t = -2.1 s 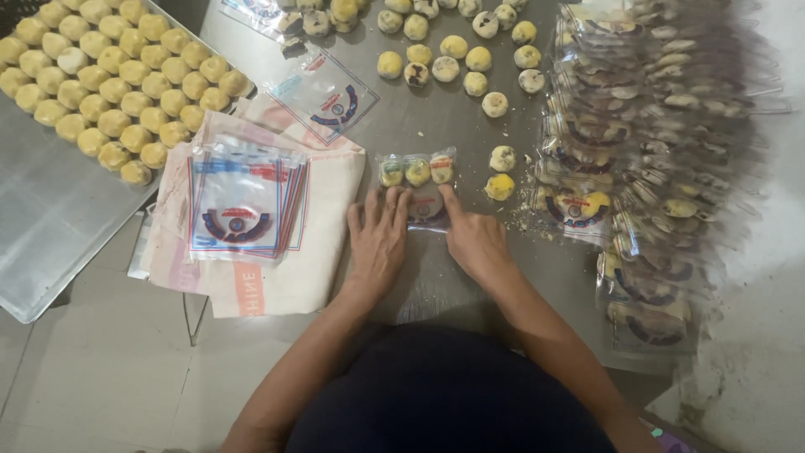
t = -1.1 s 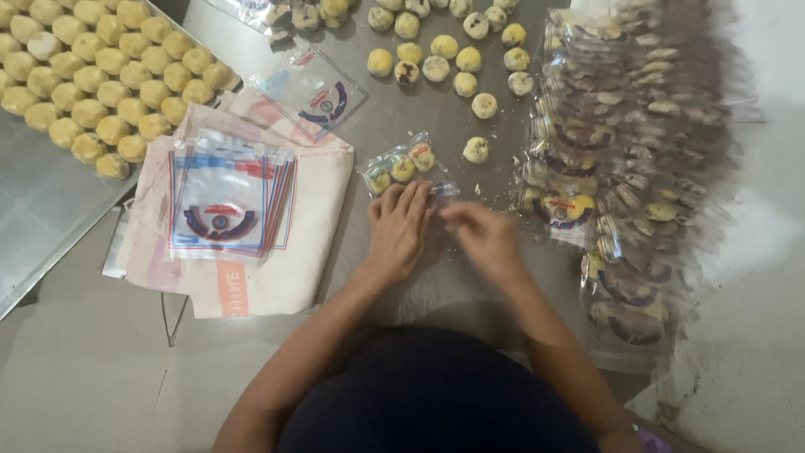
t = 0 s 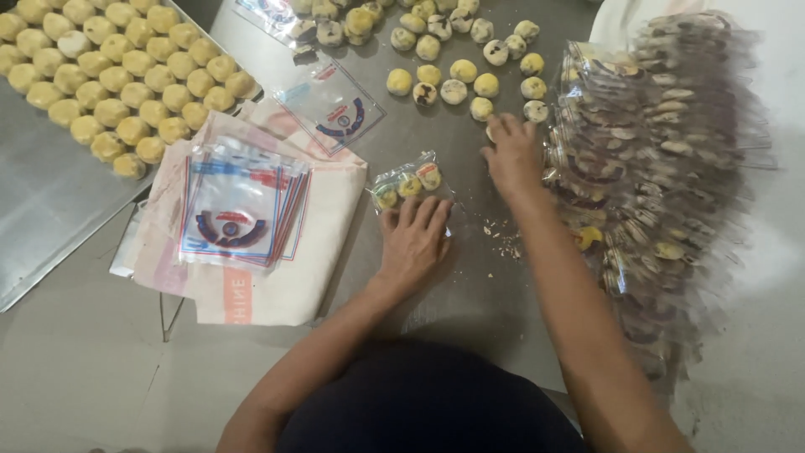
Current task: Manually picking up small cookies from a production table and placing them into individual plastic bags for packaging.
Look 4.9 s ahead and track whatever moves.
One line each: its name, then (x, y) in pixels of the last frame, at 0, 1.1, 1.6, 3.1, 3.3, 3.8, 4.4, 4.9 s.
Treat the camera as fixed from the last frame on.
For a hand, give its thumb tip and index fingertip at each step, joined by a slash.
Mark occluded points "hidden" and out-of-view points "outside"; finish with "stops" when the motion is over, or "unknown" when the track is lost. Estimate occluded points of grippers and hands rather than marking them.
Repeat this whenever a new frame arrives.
clear printed plastic bag: (414, 199) (411, 197) (420, 208) (436, 201) (442, 194) (434, 210) (581, 70) hidden
round yellow cookie: (385, 196) (385, 196) (385, 196) (385, 196) (385, 196) (422, 207) hidden hidden
round yellow cookie: (407, 186) (407, 186) (407, 186) (407, 186) (407, 186) (446, 204) hidden hidden
round yellow cookie: (429, 177) (429, 177) (429, 177) (429, 177) (429, 177) (470, 201) hidden hidden
round pale cookie: (493, 132) hidden (419, 215) (437, 205) (442, 200) (436, 218) hidden hidden
round yellow cookie: (482, 109) (443, 209) (445, 212) (462, 210) (466, 201) (462, 217) hidden hidden
left hand: (445, 234)/(450, 201) (430, 237)/(441, 217) (397, 242)/(398, 216) (438, 226)/(444, 215) (427, 232)/(436, 217) (423, 243)/(432, 245) (282, 236)/(267, 205) (271, 239)/(277, 236)
right hand: (486, 150)/(491, 118) (455, 224)/(456, 209) (456, 236)/(449, 227) (469, 228)/(468, 224) (473, 223)/(467, 218) (441, 237)/(430, 225) (610, 47)/(596, 51) (604, 66)/(602, 67)

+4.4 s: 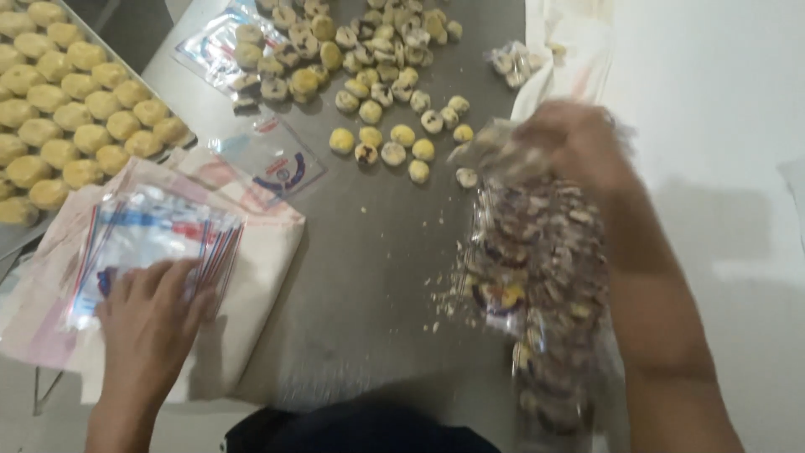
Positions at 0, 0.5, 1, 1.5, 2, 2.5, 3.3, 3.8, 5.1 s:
clear printed plastic bag: hidden hidden (152, 259) (226, 279) (118, 276) (45, 300) (346, 257) (341, 252) (350, 234)
dark-spotted round cookie: (366, 154) (366, 154) (366, 154) (366, 154) (366, 154) (366, 154) (364, 149) (384, 171) hidden
left hand: (208, 298)/(194, 264) (195, 298)/(203, 294) (199, 296)/(200, 292) (207, 307)/(197, 296) (27, 363)/(24, 372) (75, 337)/(41, 361) (355, 295)/(355, 284) (348, 293)/(352, 262) (359, 268)/(372, 242)
right hand: (528, 137)/(517, 139) (526, 142)/(525, 143) (436, 174)/(425, 165) (265, 265)/(252, 274) (208, 184)/(197, 184) (118, 260)/(99, 249) (362, 159)/(359, 147) (383, 176)/(390, 165) (413, 179)/(420, 162)

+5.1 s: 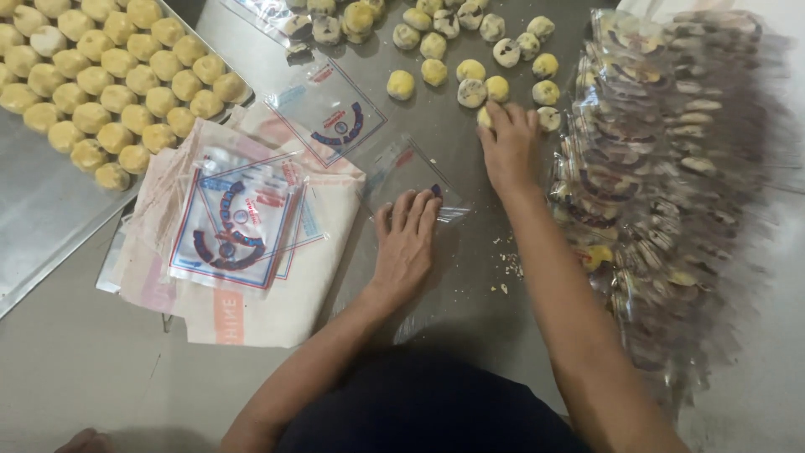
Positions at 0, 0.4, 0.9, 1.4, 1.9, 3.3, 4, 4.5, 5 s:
clear printed plastic bag: (413, 191) (418, 189) (413, 192) (414, 199) (408, 207) (417, 209) (411, 214) (426, 212) (430, 213)
dark-spotted round cookie: hidden hidden hidden hidden hidden (392, 191) (385, 207) stops
round yellow cookie: (487, 117) (460, 229) hidden hidden hidden (409, 196) stops
round yellow cookie: (497, 88) (497, 88) (495, 91) (462, 240) (446, 226) (441, 179) (430, 186) stops
round yellow cookie: (400, 84) (400, 84) (400, 84) (400, 84) (400, 84) (400, 84) (395, 85) (481, 255) hidden
round yellow cookie: (434, 72) (434, 72) (434, 72) (434, 72) (434, 72) (434, 72) (423, 71) (513, 149) (513, 149)
left hand: (423, 228)/(436, 200) (438, 226)/(438, 194) (446, 228)/(439, 196) (437, 231)/(440, 208) (431, 241)/(440, 217) (390, 242)/(404, 212) (402, 249)/(422, 213) (443, 246)/(442, 216) (447, 252)/(444, 217)
right hand: (483, 126)/(492, 105) (457, 238)/(470, 216) (491, 108)/(490, 79) (453, 252)/(477, 230) (450, 246)/(462, 213) (461, 246)/(447, 204) (384, 108)/(378, 85) (480, 269)/(480, 251) (528, 189)/(514, 181)

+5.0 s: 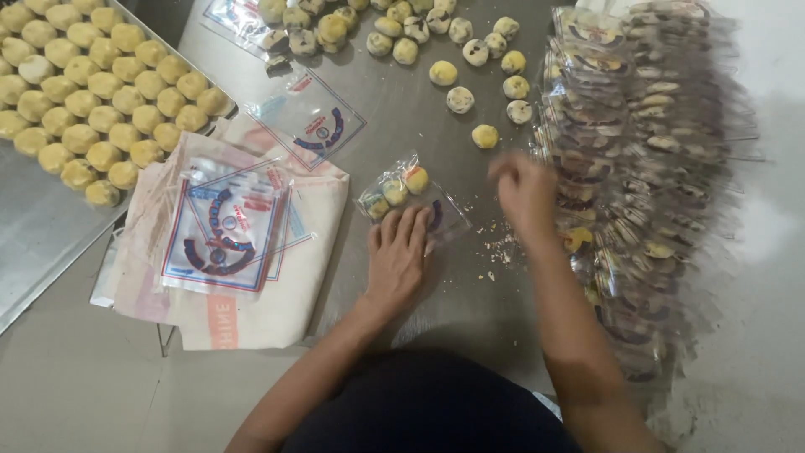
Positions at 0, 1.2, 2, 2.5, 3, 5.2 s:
clear printed plastic bag: (411, 205) (401, 196) (400, 208) (392, 205) (397, 213) hidden
clear printed plastic bag: hidden hidden hidden hidden (222, 235) (205, 228)
round pale cookie: (460, 99) (449, 107) (437, 240) (419, 224) (419, 225) hidden
left hand: (431, 242)/(426, 209) (437, 234)/(434, 199) (428, 242)/(432, 221) (418, 246)/(423, 225) (385, 250)/(388, 238) (263, 250)/(255, 257)
right hand: (504, 176)/(491, 170) (452, 126)/(448, 110) (446, 247)/(456, 212) (437, 234)/(434, 231) (439, 248)/(424, 234) (485, 92)/(465, 53)

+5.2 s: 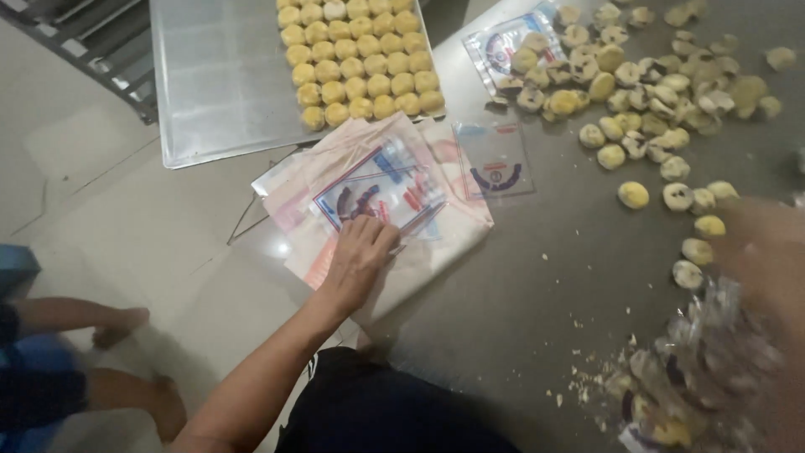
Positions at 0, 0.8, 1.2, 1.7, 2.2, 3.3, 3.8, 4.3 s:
clear printed plastic bag: (375, 198) (445, 273) (462, 280) (519, 263) (517, 290) (510, 297) (513, 293) (516, 289)
round yellow cookie: (697, 250) (697, 250) (697, 250) (697, 250) hidden (503, 341) hidden hidden
round yellow cookie: (709, 226) (709, 226) (709, 226) (709, 226) (709, 226) (709, 226) (709, 226) (584, 320)
dark-spotted round cookie: (678, 196) (678, 196) (678, 196) (678, 196) (628, 196) (604, 235) stops
left hand: (401, 243)/(391, 244) (417, 276)/(415, 269) (470, 311)/(450, 298) (513, 232)/(543, 225) (463, 297)/(504, 270) (482, 335)/(509, 302) (503, 339)/(521, 307) (502, 321)/(525, 295)
right hand: (689, 248)/(691, 203) (490, 266)/(508, 248) (479, 289)/(476, 287) (575, 245)/(569, 234) (625, 182)/(658, 171) (509, 364)/(518, 350) (569, 346)/(555, 332) (581, 327)/(597, 314)

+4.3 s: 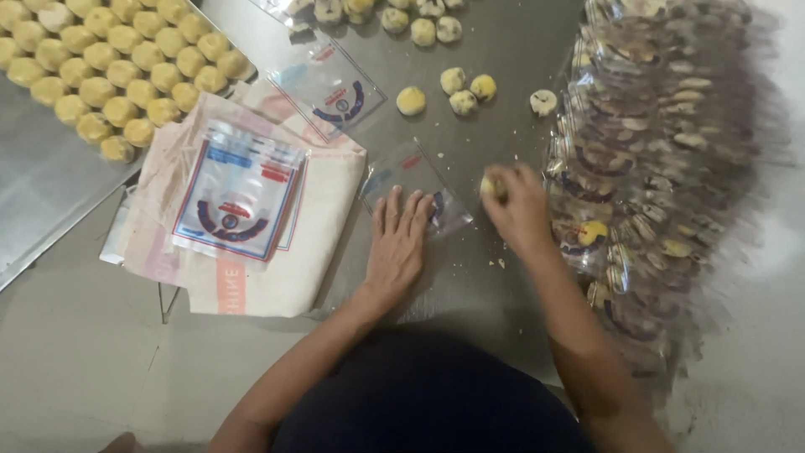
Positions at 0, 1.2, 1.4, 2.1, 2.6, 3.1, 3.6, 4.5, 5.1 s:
clear printed plastic bag: (414, 195) (406, 197) (408, 196) (406, 204) (413, 210) (412, 211) (420, 208) (404, 202) (410, 185)
round yellow cookie: hidden hidden hidden hidden hidden (395, 224) (395, 214) (372, 192) (372, 192)
round yellow cookie: (492, 186) hidden hidden hidden hidden (418, 225) (422, 216) (393, 181) (393, 181)
round pale cookie: (543, 102) (481, 221) (451, 246) hidden hidden (442, 227) (446, 211) (410, 170) (410, 170)
dark-spotted round cookie: (463, 102) (463, 102) (463, 102) (463, 102) (463, 102) (463, 102) (463, 102) (460, 105) (467, 225)
left hand: (419, 230)/(426, 196) (427, 223)/(433, 197) (433, 230)/(435, 200) (428, 236)/(445, 216) (444, 242)/(453, 226) (388, 244)/(402, 214) (403, 238)/(404, 234) (402, 238)/(419, 209) (427, 213)/(424, 188)
right hand: (485, 194)/(492, 174) (489, 224)/(494, 203) (459, 245)/(470, 232) (451, 239)/(450, 234) (455, 250)/(453, 246) (452, 246)/(445, 237) (453, 248)/(443, 232) (462, 122)/(462, 110) (463, 243)/(474, 221)

